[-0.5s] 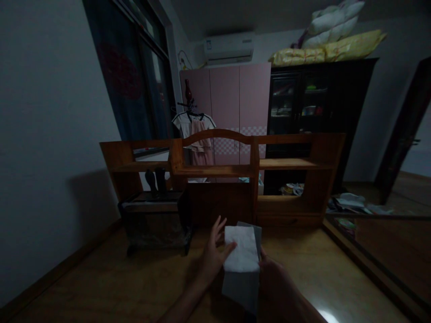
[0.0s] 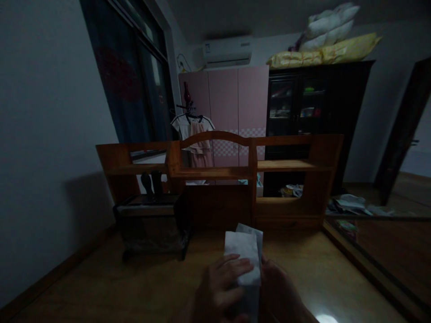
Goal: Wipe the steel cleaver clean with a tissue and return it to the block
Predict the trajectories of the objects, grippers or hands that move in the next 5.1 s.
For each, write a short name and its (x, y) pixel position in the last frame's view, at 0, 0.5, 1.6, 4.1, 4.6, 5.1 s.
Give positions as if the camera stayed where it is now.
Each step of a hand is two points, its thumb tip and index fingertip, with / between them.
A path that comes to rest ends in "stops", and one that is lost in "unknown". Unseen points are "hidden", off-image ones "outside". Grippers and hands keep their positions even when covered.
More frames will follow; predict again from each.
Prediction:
steel cleaver with black handle: (249, 289) (251, 291) (246, 290) (240, 315) (241, 318) (240, 321)
white tissue: (242, 256) (239, 241) (229, 242) (241, 260) (244, 263) (246, 266)
left hand: (249, 314)/(256, 294) (247, 278)/(252, 259) (220, 236)/(216, 221) (250, 276)/(249, 248) (250, 272)/(254, 251) (252, 274)/(256, 252)
right hand: (257, 258)/(246, 245) (256, 258)/(249, 253) (258, 266)/(252, 263) (250, 293)/(244, 273) (250, 296)/(246, 286) (250, 296)/(247, 291)

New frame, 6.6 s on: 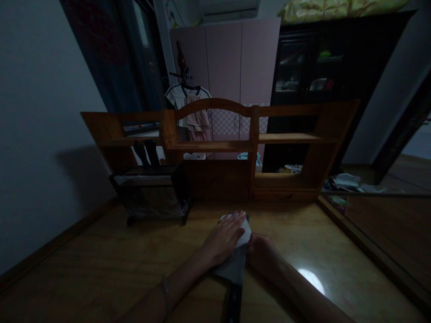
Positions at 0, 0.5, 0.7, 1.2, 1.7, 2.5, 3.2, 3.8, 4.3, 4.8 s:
steel cleaver with black handle: hidden hidden hidden (239, 268) (236, 258) (232, 270) (235, 258) (234, 256) (236, 246) (235, 246)
white tissue: (239, 230) (234, 226) (239, 229) (246, 249) (236, 229) (243, 229) (240, 227) (245, 242) stops
left hand: (244, 231)/(248, 217) (237, 224)/(236, 211) (241, 228)/(244, 215) (250, 244)/(261, 231) (237, 224)/(245, 212) (250, 238)/(252, 216) (244, 230)/(246, 214) (251, 245)/(261, 231) (250, 245)/(259, 238) (249, 241)/(258, 233)

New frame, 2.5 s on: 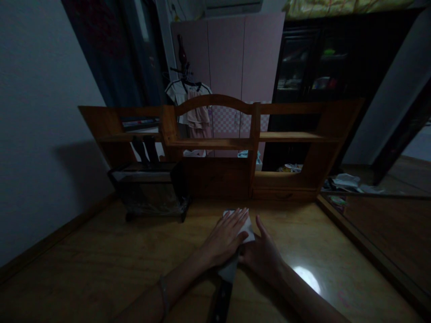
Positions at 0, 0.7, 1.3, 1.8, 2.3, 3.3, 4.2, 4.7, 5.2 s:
steel cleaver with black handle: (230, 267) (233, 256) (232, 253) (234, 244) (234, 244) (236, 249) (236, 245) (236, 248) (236, 250)
white tissue: (242, 227) (239, 225) (243, 240) (241, 240) (240, 238) (242, 228) (239, 222) (245, 224) (247, 229)
left hand: (248, 236)/(251, 214) (243, 228)/(245, 212) (250, 243)/(260, 229) (248, 243)/(258, 236) (248, 239)/(257, 231) (245, 233)/(246, 214) (246, 238)/(253, 228) (244, 235)/(251, 224) (246, 237)/(255, 224)
right hand: (253, 220)/(237, 220) (260, 215)/(244, 216) (264, 213)/(244, 215) (263, 214)/(253, 217) (262, 215)/(252, 216) (263, 216)/(249, 216) (261, 216)/(246, 216) stops

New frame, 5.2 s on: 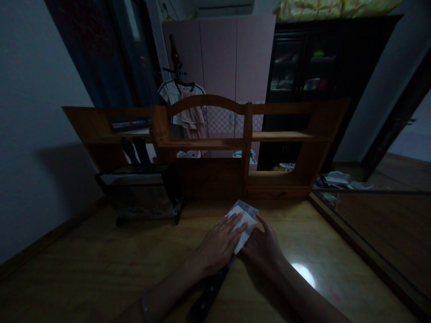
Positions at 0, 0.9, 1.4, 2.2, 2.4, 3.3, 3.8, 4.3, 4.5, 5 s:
steel cleaver with black handle: (230, 250) (229, 249) (228, 251) (222, 250) (222, 254) (225, 253) (225, 254) (225, 256) (226, 252) (228, 251)
white tissue: (241, 229) (242, 235) (235, 225) (242, 225) (240, 224) (229, 217) (239, 220) (235, 219) (229, 217) (235, 224)
left hand: (240, 237)/(249, 224) (242, 246)/(256, 231) (236, 233)/(245, 219) (241, 234)/(253, 219) (239, 232)/(251, 218) (231, 222)/(235, 209) (240, 235)/(249, 220) (239, 233)/(246, 215) (234, 228)/(236, 210) (239, 234)/(244, 218)

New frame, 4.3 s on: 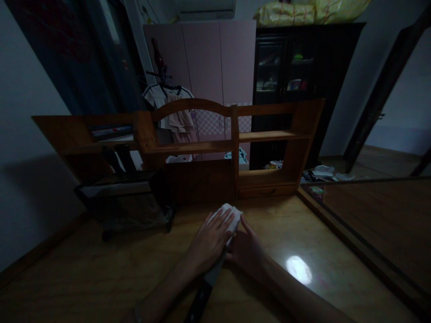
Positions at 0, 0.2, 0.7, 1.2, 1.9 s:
steel cleaver with black handle: (219, 258) (220, 255) (221, 253) (222, 246) (225, 245)
white tissue: (228, 221) (222, 218) (227, 225) (234, 236) (227, 231)
left hand: (232, 233)/(238, 215) (227, 229)/(228, 211) (231, 235)/(236, 218) (234, 241)/(247, 229) (225, 229)/(236, 221)
right hand: (238, 216)/(224, 222) (239, 216)/(223, 224) (249, 212)/(233, 217) (251, 212)/(237, 217) (254, 212)/(236, 213)

